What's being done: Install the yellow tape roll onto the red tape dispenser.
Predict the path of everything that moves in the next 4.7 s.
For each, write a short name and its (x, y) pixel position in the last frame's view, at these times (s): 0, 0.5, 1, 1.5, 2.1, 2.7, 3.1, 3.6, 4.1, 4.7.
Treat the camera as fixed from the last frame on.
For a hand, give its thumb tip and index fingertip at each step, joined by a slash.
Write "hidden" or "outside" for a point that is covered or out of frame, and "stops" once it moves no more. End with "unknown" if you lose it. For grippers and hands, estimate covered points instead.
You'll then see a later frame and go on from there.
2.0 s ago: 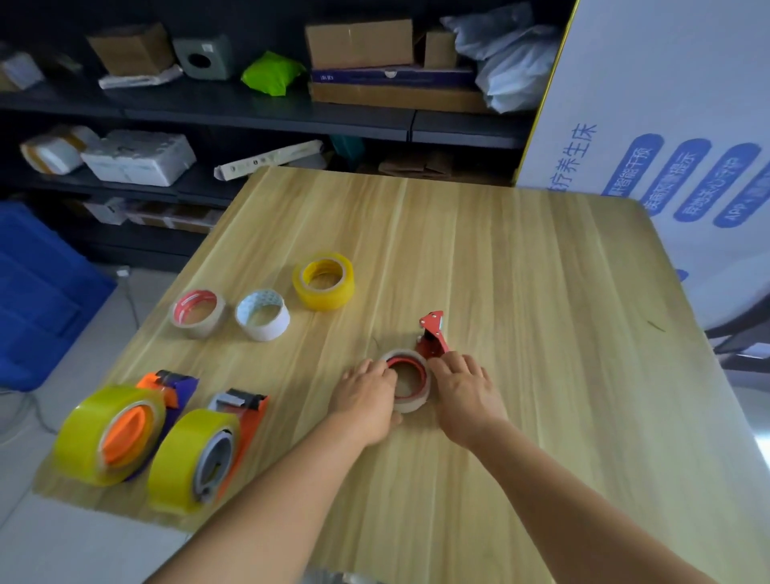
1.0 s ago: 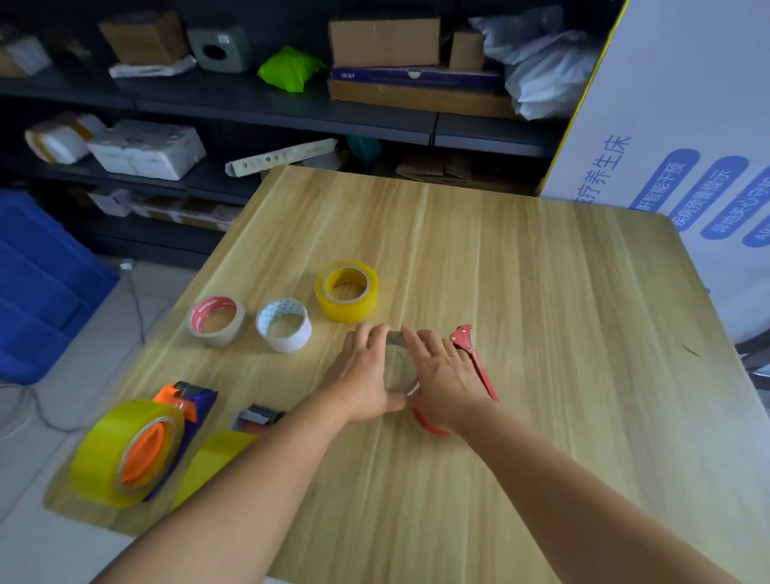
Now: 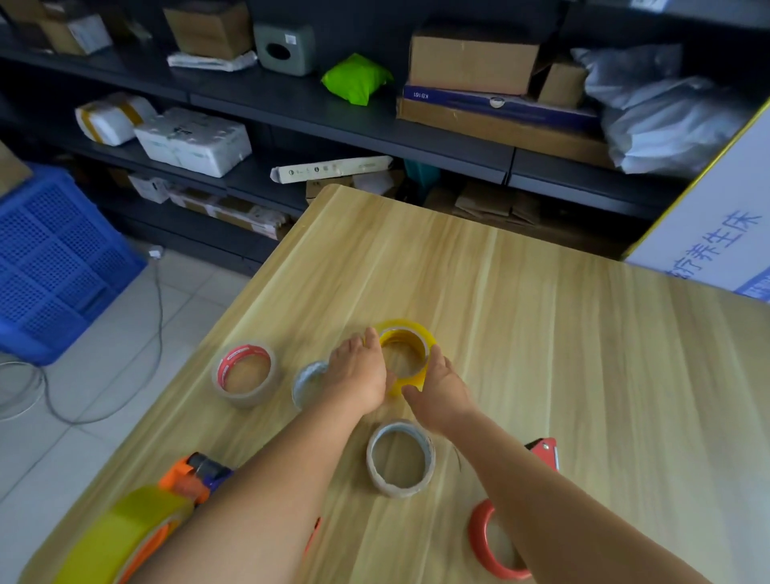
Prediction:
yellow tape roll: (403, 355) (426, 351) (469, 372) (511, 436) (526, 465) (527, 480) (526, 478) (531, 492) (539, 506) (539, 511)
left hand: (392, 368)/(365, 321) (407, 346)/(393, 315) (442, 380)/(424, 329) (512, 453)/(473, 384) (510, 482)/(482, 415) (510, 494)/(512, 427) (491, 487)/(494, 441) (503, 500)/(508, 443) (531, 529)/(536, 466) (548, 529)/(542, 492)
right hand: (405, 383)/(436, 343) (438, 365)/(458, 355) (506, 393)/(515, 377) (558, 451)/(558, 410) (556, 483)/(558, 447) (568, 520)/(556, 442) (557, 504)/(576, 445) (550, 514)/(584, 443) (554, 528)/(573, 463) (551, 525)/(567, 468)

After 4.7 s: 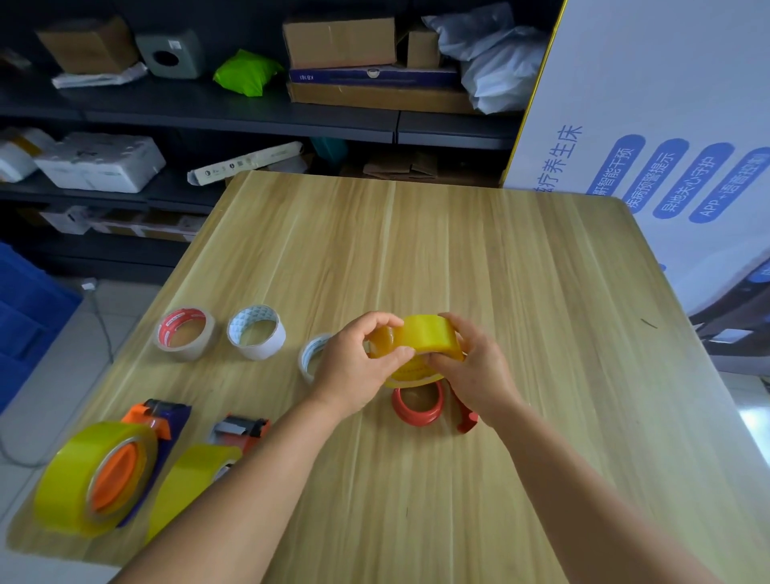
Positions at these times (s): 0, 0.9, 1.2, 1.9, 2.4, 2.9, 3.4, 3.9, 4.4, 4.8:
yellow tape roll: (416, 349) (416, 363) (402, 343) (404, 333) (409, 338) (410, 340) (412, 343) (409, 348) (407, 359) (408, 369)
left hand: (412, 348)/(404, 325) (401, 351)/(396, 343) (397, 344)/(380, 322) (410, 354)/(404, 299) (403, 350)/(401, 313) (402, 353)/(396, 320) (400, 338)/(393, 330) (390, 331)/(386, 326) (390, 329)/(388, 339) (375, 351)/(390, 340)
right hand: (426, 356)/(434, 317) (427, 347)/(433, 313) (412, 334)/(441, 308) (429, 325)/(415, 309) (425, 329)/(421, 314) (422, 332)/(425, 317) (422, 330)/(426, 320) (419, 330)/(420, 320) (417, 331)/(417, 324) (418, 330)/(406, 330)

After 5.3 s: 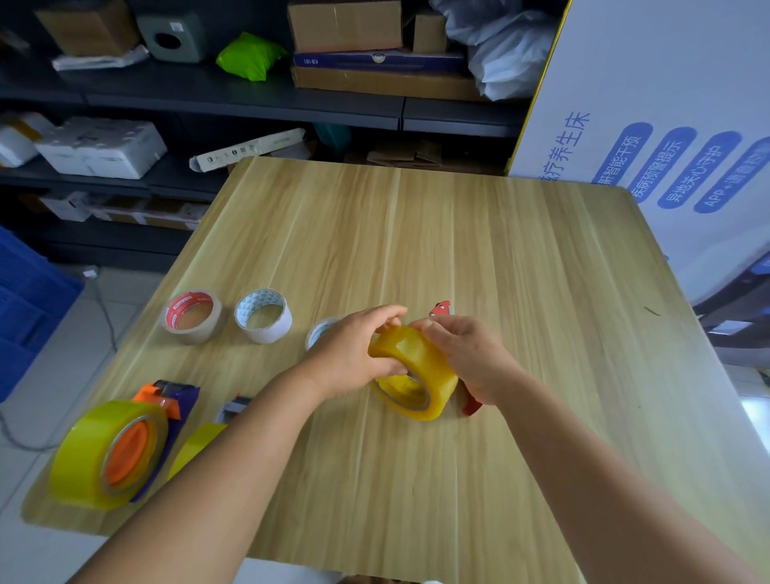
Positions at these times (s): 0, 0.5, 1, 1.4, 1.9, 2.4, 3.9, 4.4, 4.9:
yellow tape roll: (413, 372) (419, 378) (424, 374) (428, 371) (442, 360) (472, 384) (519, 346) (509, 343) (527, 320)
red tape dispenser: (460, 383) (460, 383) (460, 383) (460, 383) (467, 332) (478, 347) (492, 327) (503, 323) (528, 303)
left hand: (407, 368)/(407, 304) (410, 350)/(374, 333) (410, 351)/(366, 345) (394, 362)/(375, 354) (430, 361)/(405, 334) (462, 343)/(454, 346) (474, 278)/(466, 289) (499, 266)/(487, 271) (535, 244)/(523, 246)
right hand: (418, 320)/(404, 329) (431, 356)/(442, 326) (418, 391)/(444, 325) (400, 401)/(415, 366) (445, 374)/(442, 354) (485, 397)/(456, 368) (509, 374)/(522, 332) (476, 358)/(529, 286) (501, 322)/(543, 278)

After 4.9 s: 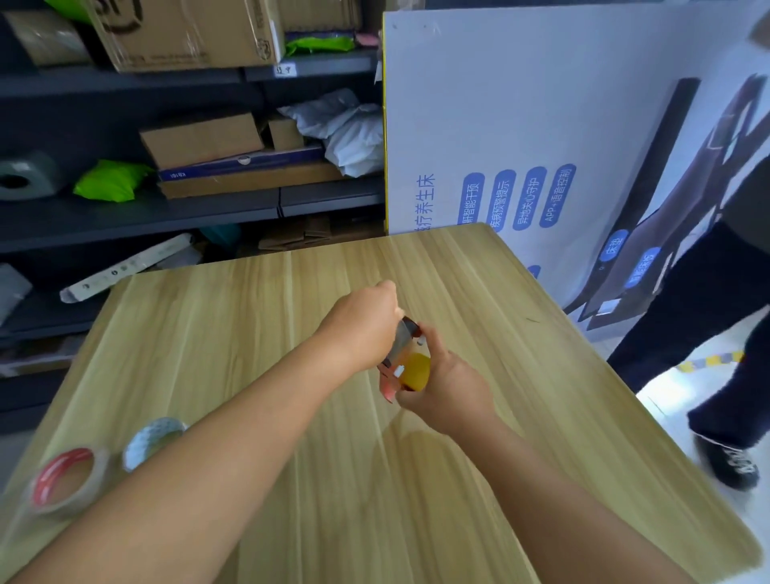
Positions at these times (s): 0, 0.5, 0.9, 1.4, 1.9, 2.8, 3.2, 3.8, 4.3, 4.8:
yellow tape roll: (416, 372) (416, 364) (425, 386) (443, 406) (417, 404) (399, 412) (390, 414) (379, 424) (356, 474) outside
red tape dispenser: (398, 364) (397, 360) (407, 388) (419, 396) (397, 380) (370, 382) (362, 382) (347, 410) (307, 473) outside
left hand: (394, 307)/(385, 311) (408, 270)/(398, 284) (398, 232)/(386, 246) (336, 252)/(335, 261) (320, 344)/(320, 354) (329, 389)/(356, 379) (295, 416)/(329, 385) (286, 455)/(287, 417) (318, 491)/(283, 429) outside/(282, 561)
right hand: (394, 382)/(418, 330) (387, 369)/(417, 321) (403, 390)/(415, 343) (420, 411)/(422, 336) (404, 397)/(405, 320) (382, 365)/(380, 301) (370, 364)/(365, 305) (345, 387)/(330, 323) (316, 436)/(301, 364) (288, 543)/(300, 439)

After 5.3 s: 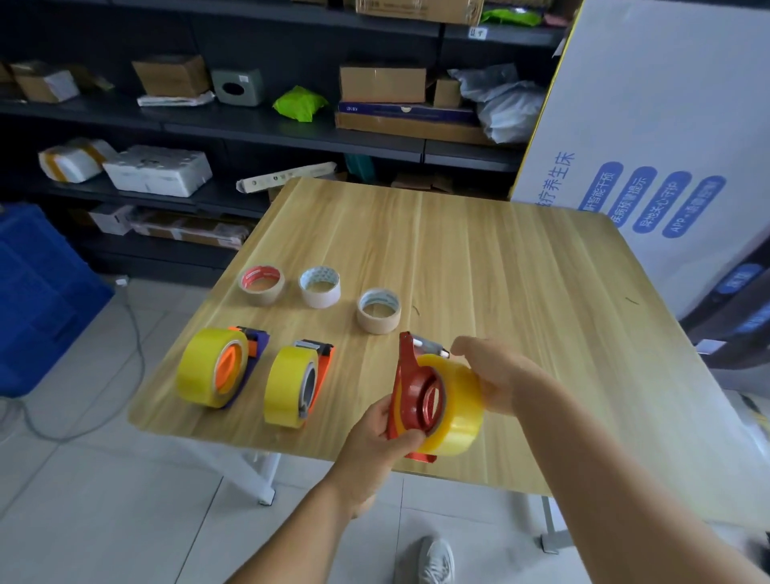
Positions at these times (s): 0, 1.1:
yellow tape roll: (445, 405) (398, 377)
red tape dispenser: (415, 391) (385, 390)
left hand: (433, 440)/(425, 403) (395, 398)/(388, 394)
right hand: (443, 354)/(444, 365) (403, 342)/(406, 357)

